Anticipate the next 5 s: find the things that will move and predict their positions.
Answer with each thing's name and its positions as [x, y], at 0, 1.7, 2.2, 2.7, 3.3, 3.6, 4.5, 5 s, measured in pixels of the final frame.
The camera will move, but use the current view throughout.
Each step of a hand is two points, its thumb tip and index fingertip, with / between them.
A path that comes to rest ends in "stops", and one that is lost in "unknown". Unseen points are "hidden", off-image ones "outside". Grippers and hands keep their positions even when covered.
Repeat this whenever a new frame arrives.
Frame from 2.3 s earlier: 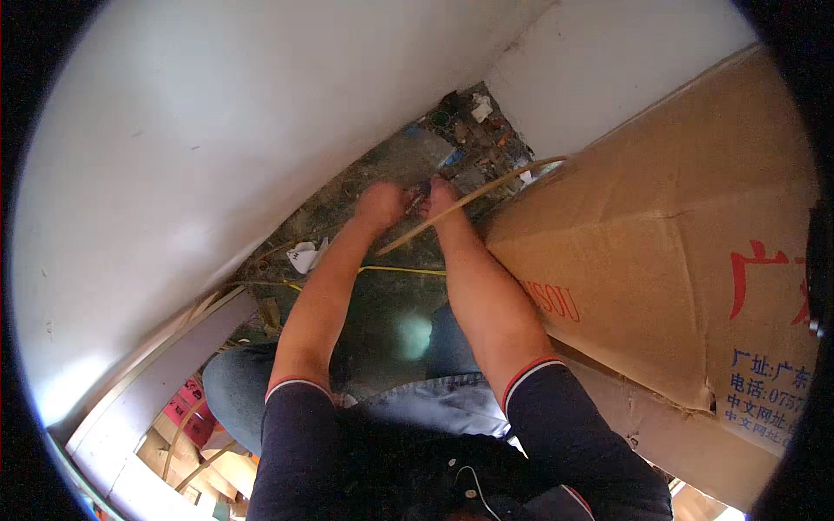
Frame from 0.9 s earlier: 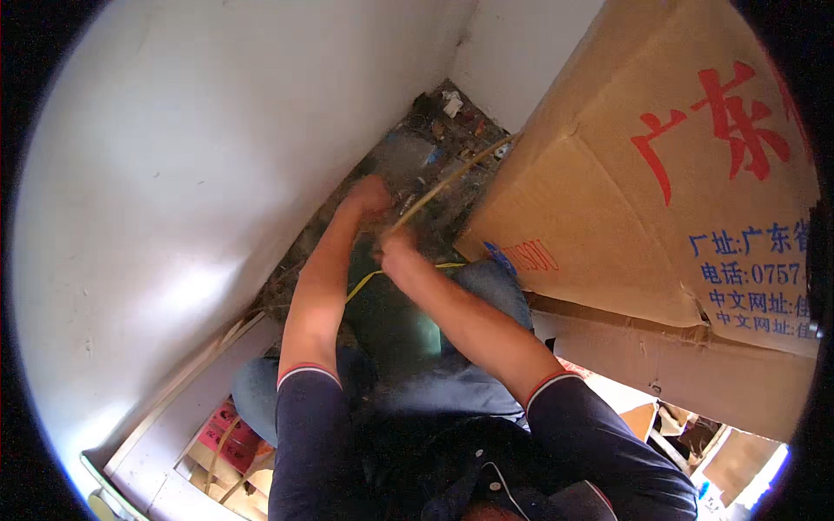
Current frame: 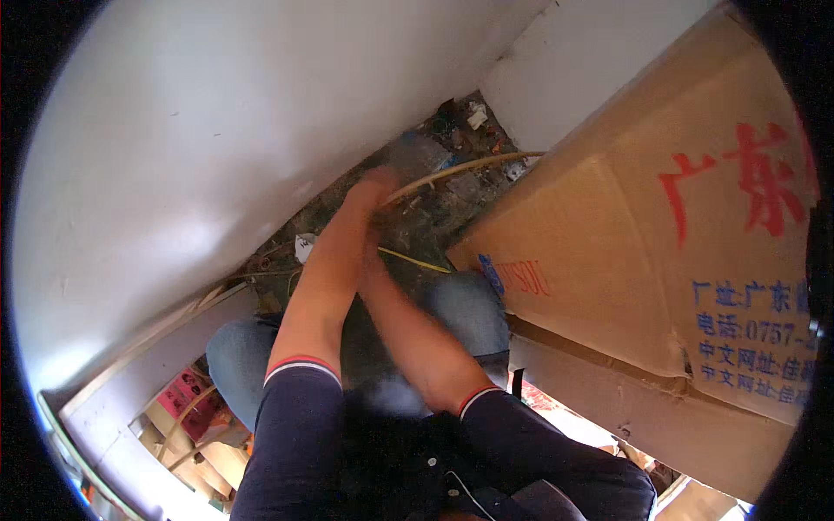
thick tan hose: [450, 171] [466, 200] stops
metal hose fitting: hidden [466, 186] [416, 194] [407, 201] [406, 196] [421, 202] [449, 193] [422, 208]
left hand: [383, 200]/[384, 186] [452, 194]/[446, 191] [404, 192]/[389, 193] [389, 207]/[383, 207] [386, 211]/[379, 211] [419, 189]/[411, 193] [418, 204]/[407, 193] [409, 208]/[401, 213]
right hand: [338, 222]/[330, 218] [442, 209]/[439, 203] [389, 196]/[379, 198] [379, 206]/[373, 204] [389, 192]/[379, 188] [404, 201]/[394, 201] [401, 202]/[392, 200] [403, 202]/[401, 198]

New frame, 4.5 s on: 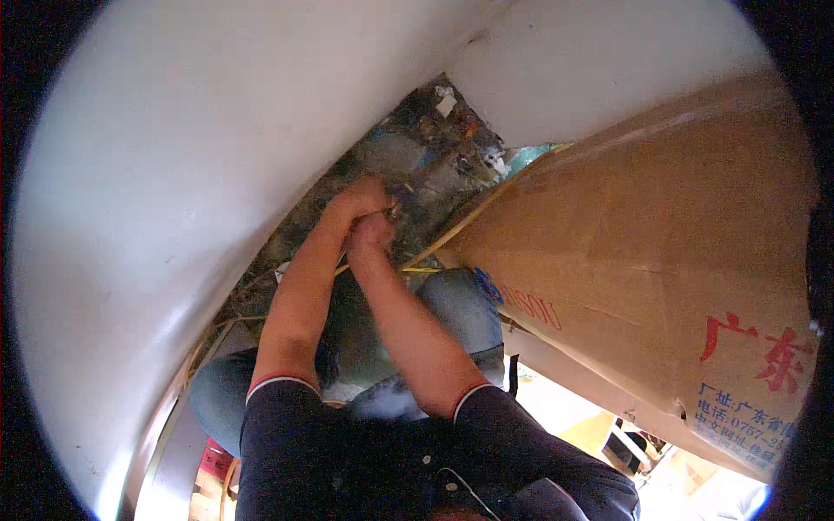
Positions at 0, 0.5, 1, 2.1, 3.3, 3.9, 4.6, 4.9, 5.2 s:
thin yellowish hose: hidden hidden [312, 271] [241, 288] [239, 283] [242, 285] [244, 282] [244, 279] [283, 256]
metal hose fitting: [399, 199] [375, 222] [367, 209] [356, 209] [352, 216] [357, 216] [359, 214] [360, 213] hidden
left hand: [370, 217]/[357, 207] [362, 224]/[355, 229] [346, 220]/[344, 224] [351, 227]/[344, 226] [354, 222]/[344, 225] [346, 230]/[347, 226] [348, 222]/[343, 223] [358, 217]/[351, 219] [358, 221]/[349, 224]
right hand: [353, 216]/[343, 215] [356, 219]/[352, 215] [346, 220]/[328, 216] [364, 219]/[364, 208] [361, 217]/[365, 215] [357, 216]/[366, 209] [355, 221]/[358, 217] [370, 206]/[373, 206] [363, 209]/[365, 205]

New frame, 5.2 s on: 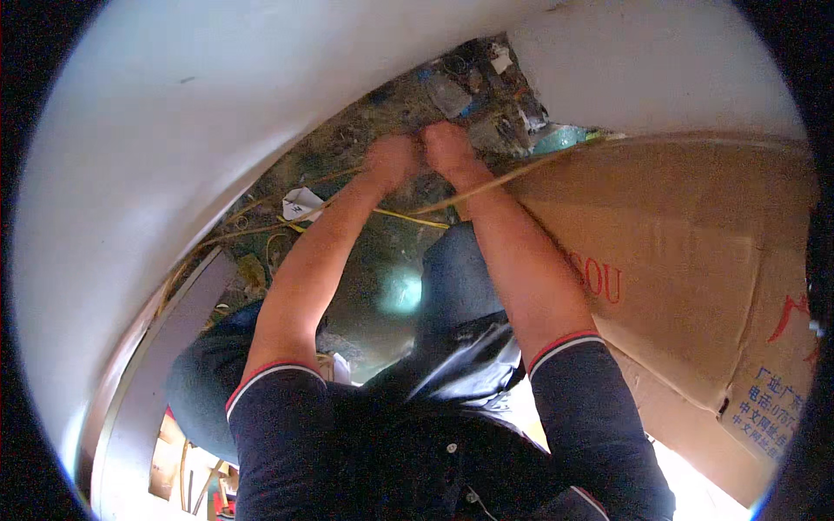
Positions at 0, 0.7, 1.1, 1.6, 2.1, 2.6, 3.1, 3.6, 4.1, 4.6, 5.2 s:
thin yellowish hose: [323, 178] [273, 197] [322, 182] [327, 179] [331, 178] [326, 182] [339, 175] [334, 178] stops

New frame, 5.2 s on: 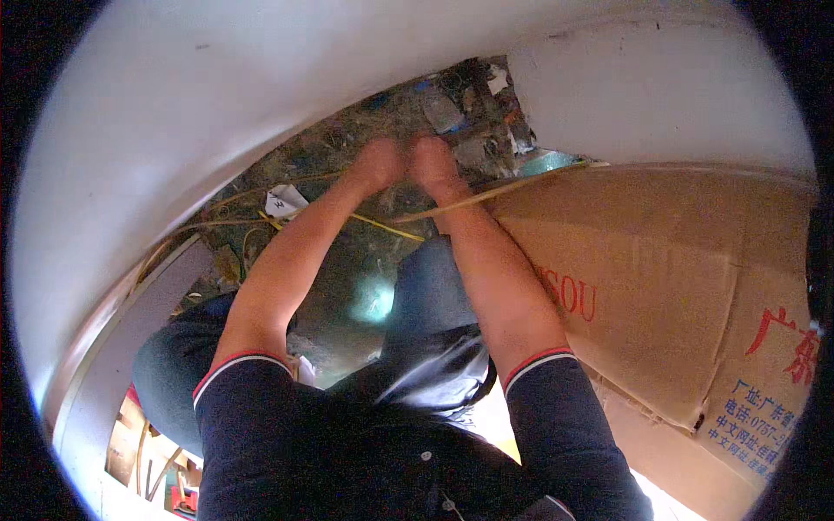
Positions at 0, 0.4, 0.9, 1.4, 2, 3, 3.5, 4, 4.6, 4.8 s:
thin yellowish hose: [315, 176] [314, 179] [322, 176] [318, 176] [333, 178] [439, 155] [325, 174] [342, 179] [324, 195] [319, 200]
metal hose fitting: hidden hidden hidden [425, 148] [416, 149] [512, 157] [410, 145] [417, 158] [408, 155] [404, 154]
left hand: [409, 163]/[396, 162] [399, 170]/[388, 168] [406, 167]/[396, 167] [414, 159]/[402, 159] [403, 148]/[386, 163] [427, 150]/[407, 145] [391, 157]/[373, 155] [398, 155]/[371, 160] [409, 153]/[378, 152] [415, 139]/[385, 148]
right hand: [409, 157]/[414, 152] [409, 155]/[414, 154] [411, 160]/[416, 159] [434, 145]/[435, 145] [414, 214]/[412, 214] [375, 189]/[363, 182] [344, 192]/[327, 206] [324, 188]/[321, 180] [377, 153]/[367, 149] [380, 155]/[367, 152]

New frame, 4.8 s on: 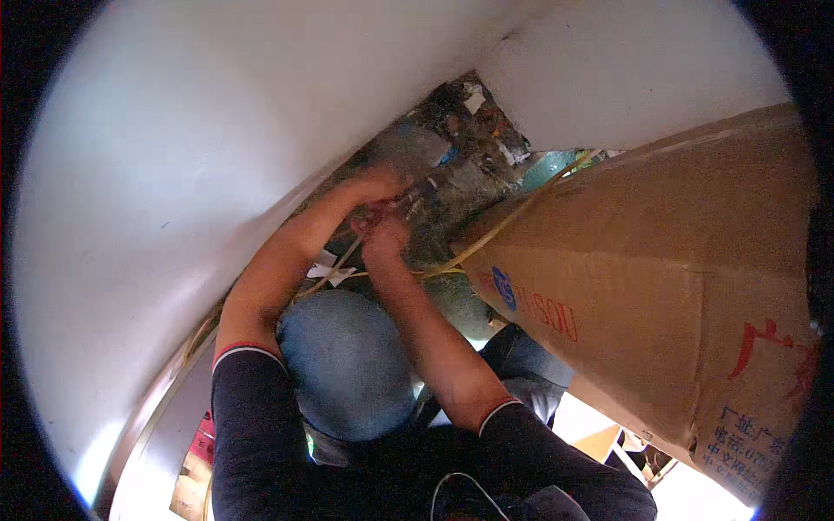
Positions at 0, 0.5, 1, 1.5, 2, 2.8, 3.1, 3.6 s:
thin yellowish hose: [347, 255] [359, 250] [359, 252] [366, 244] [278, 261] [286, 254] [277, 262] [278, 260]
metal hose fitting: [416, 194] [435, 189] [434, 189] [433, 189] [405, 203] [418, 201] [404, 204] [399, 205]
left hand: [421, 179]/[396, 192] [426, 208]/[412, 195] [409, 202]/[404, 197] [420, 198]/[402, 202] [385, 215]/[375, 206] [400, 221]/[396, 214] [391, 216]/[382, 215] [396, 207]/[392, 206]
right hand: [392, 201]/[380, 200] [398, 204]/[388, 204] [376, 224]/[385, 221] [370, 215]/[381, 212] [380, 218]/[392, 206] [398, 209]/[407, 204] [412, 200]/[400, 201] [419, 194]/[407, 194]

